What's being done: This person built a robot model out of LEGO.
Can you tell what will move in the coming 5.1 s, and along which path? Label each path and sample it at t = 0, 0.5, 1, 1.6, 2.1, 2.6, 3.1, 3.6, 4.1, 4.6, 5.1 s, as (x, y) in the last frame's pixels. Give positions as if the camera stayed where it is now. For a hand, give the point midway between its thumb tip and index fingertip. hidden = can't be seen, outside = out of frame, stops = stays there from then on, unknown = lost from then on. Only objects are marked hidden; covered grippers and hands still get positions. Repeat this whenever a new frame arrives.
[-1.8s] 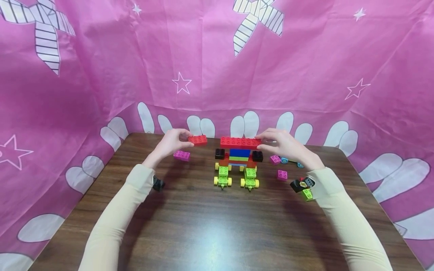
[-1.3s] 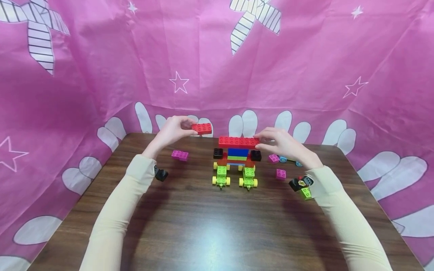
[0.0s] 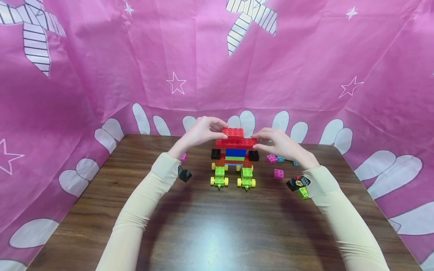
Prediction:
right hand: (257, 144) (257, 144) (258, 144) (257, 143) (251, 138) stops

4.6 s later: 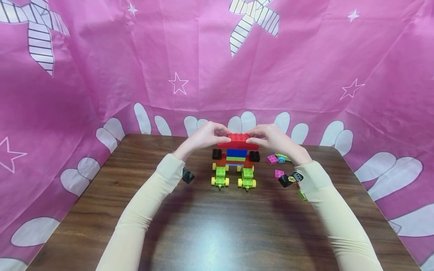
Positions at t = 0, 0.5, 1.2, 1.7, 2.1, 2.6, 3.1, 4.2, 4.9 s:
left hand: (236, 138) (236, 138) (235, 137) (235, 137) (230, 134) (208, 133) (184, 144) (177, 156) (177, 149)

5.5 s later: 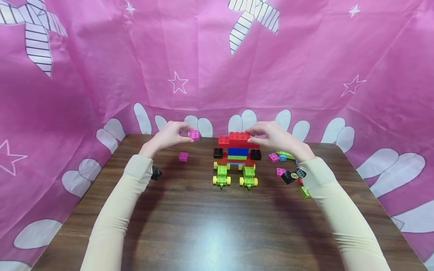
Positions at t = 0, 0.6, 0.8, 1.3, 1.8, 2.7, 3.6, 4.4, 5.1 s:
pink 2x2 brick: (193, 135) (207, 134) (211, 134) (215, 136) (217, 136) stops
left hand: (196, 137) (210, 135) (214, 136) (219, 137) (220, 138) stops

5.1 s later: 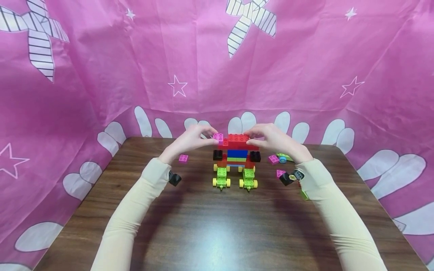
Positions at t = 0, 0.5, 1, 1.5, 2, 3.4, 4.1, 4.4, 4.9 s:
pink 2x2 brick: (183, 158) (183, 158) (183, 158) (183, 158) (183, 158) (182, 155) (190, 141) (196, 136) (202, 130)
left hand: (222, 139) (220, 139) (213, 140) (191, 145) (184, 155) (184, 157) (194, 141) (199, 137) (206, 131)
right hand: (250, 139) (250, 139) (236, 138) (226, 139) stops

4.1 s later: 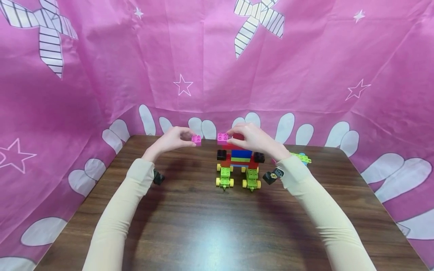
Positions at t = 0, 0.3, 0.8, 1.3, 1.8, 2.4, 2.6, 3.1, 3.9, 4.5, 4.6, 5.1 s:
pink 2x2 brick: (196, 140) (202, 135) (208, 129) (213, 130) (215, 131) stops
left hand: (199, 141) (204, 136) (211, 130) (216, 131) (219, 133) stops

